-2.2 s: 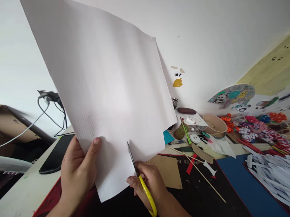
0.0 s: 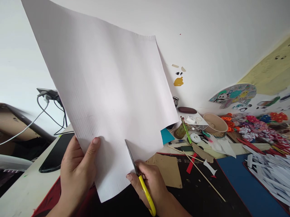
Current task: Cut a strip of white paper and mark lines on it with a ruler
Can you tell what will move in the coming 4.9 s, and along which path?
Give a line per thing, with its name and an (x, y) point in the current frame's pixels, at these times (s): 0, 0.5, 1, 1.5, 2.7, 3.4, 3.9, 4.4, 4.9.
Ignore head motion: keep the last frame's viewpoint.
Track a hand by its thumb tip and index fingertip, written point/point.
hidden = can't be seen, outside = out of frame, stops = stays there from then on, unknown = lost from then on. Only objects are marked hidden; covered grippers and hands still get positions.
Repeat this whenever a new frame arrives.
large white paper sheet: (109, 92) (108, 92) (108, 91) (108, 92) (107, 92) (118, 98) (108, 100) stops
left hand: (99, 135)/(96, 128) (99, 136)/(95, 128) (101, 137)/(96, 131) (102, 137)/(97, 131) (99, 135)/(93, 125) (109, 140)/(103, 135) (105, 148)/(100, 140) stops
right hand: (126, 176)/(132, 180) (125, 181)/(134, 183) (125, 187)/(133, 184) (124, 180)/(135, 181) (124, 211)/(131, 188) (132, 182)/(136, 183) (129, 183)/(136, 185) (127, 181)/(136, 184) (126, 178)/(137, 182)

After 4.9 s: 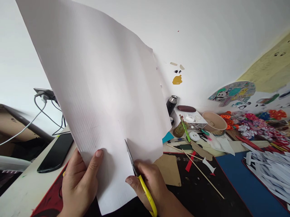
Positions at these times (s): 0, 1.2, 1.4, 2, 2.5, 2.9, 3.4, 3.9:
large white paper sheet: (105, 99) (106, 98) (107, 98) (108, 98) (107, 98) (106, 98) (105, 98) (99, 97)
right hand: (124, 178)/(135, 181) (125, 176)/(137, 180) (125, 175)/(137, 179) (127, 175)/(137, 180) (126, 177)/(138, 181) (128, 187)/(137, 182) (126, 200)/(132, 181) (126, 216)/(128, 180)

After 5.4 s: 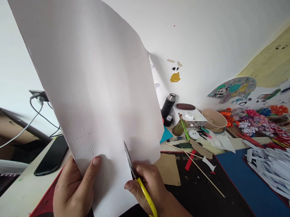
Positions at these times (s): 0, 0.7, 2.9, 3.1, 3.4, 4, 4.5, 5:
large white paper sheet: (97, 101) (94, 102) hidden hidden (94, 108) (93, 107) (92, 105) (97, 110)
yellow-handled scissors: (137, 179) (138, 180) (136, 182) (136, 182) (137, 183) (136, 186) (136, 187) (138, 188)
right hand: (123, 187)/(136, 186) (124, 189)/(135, 186) (120, 188)/(132, 187) (121, 188)/(129, 187) (122, 191)/(132, 190) outside/(128, 191) outside/(129, 193) (123, 208)/(137, 194)

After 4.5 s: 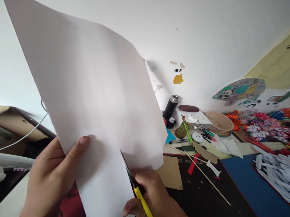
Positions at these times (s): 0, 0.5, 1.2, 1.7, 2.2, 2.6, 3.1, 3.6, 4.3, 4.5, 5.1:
large white paper sheet: (96, 106) (101, 111) (104, 111) (99, 112) (101, 111) (99, 112) (100, 112) (100, 111) (91, 110) stops
left hand: (91, 137)/(87, 133) (96, 139)/(92, 135) (100, 146)/(95, 140) (99, 145)/(95, 141) (99, 147)/(95, 142) (99, 145)/(95, 140) (100, 145)/(96, 143) (99, 144)/(95, 141) (93, 147)/(88, 140) (90, 148)/(85, 141) (89, 150)/(82, 140)
right hand: outside/(129, 193) (122, 207)/(137, 195) (124, 195)/(140, 191) (124, 191)/(139, 191) (124, 190)/(138, 190) (124, 189)/(138, 190) (123, 188)/(138, 190) (122, 192)/(139, 191) (122, 205)/(138, 196) (121, 212)/(139, 197) outside/(137, 201)

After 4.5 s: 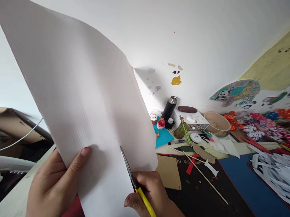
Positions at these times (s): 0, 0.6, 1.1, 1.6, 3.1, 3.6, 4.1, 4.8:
large white paper sheet: (90, 111) (90, 110) (95, 108) (97, 107) (103, 114) stops
left hand: (90, 149)/(84, 141) (89, 151)/(81, 141) (92, 150)/(87, 142) (101, 150)/(94, 146) (100, 160)/(96, 153) (101, 162)/(96, 151) (101, 160)/(97, 150) (104, 156)/(98, 148)
right hand: (120, 211)/(138, 196) outside/(136, 201) outside/(138, 199) outside/(141, 196) (125, 194)/(138, 194) (126, 192)/(138, 194) (126, 190)/(139, 194) (126, 187)/(140, 192)

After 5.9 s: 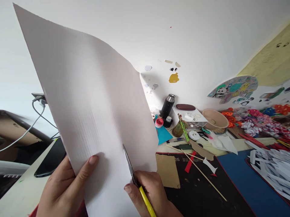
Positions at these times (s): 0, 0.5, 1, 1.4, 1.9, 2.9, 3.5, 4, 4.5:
large white paper sheet: (98, 116) (99, 115) (99, 115) (99, 115) (99, 114) (101, 113) (103, 113) (102, 117) (92, 116)
left hand: (99, 159)/(95, 149) (100, 158)/(94, 147) (102, 152)/(97, 147) (102, 152)/(97, 147) (100, 156)/(95, 147) (106, 153)/(99, 146) (102, 153)/(97, 147) (99, 150)/(95, 147) (88, 144)/(84, 142)
right hand: (123, 187)/(139, 195) (125, 184)/(139, 193) (125, 184)/(139, 192) (126, 184)/(140, 192) (126, 183)/(139, 192) (126, 184)/(140, 190) (127, 195)/(140, 194) (123, 198)/(136, 194) (121, 203)/(134, 200)

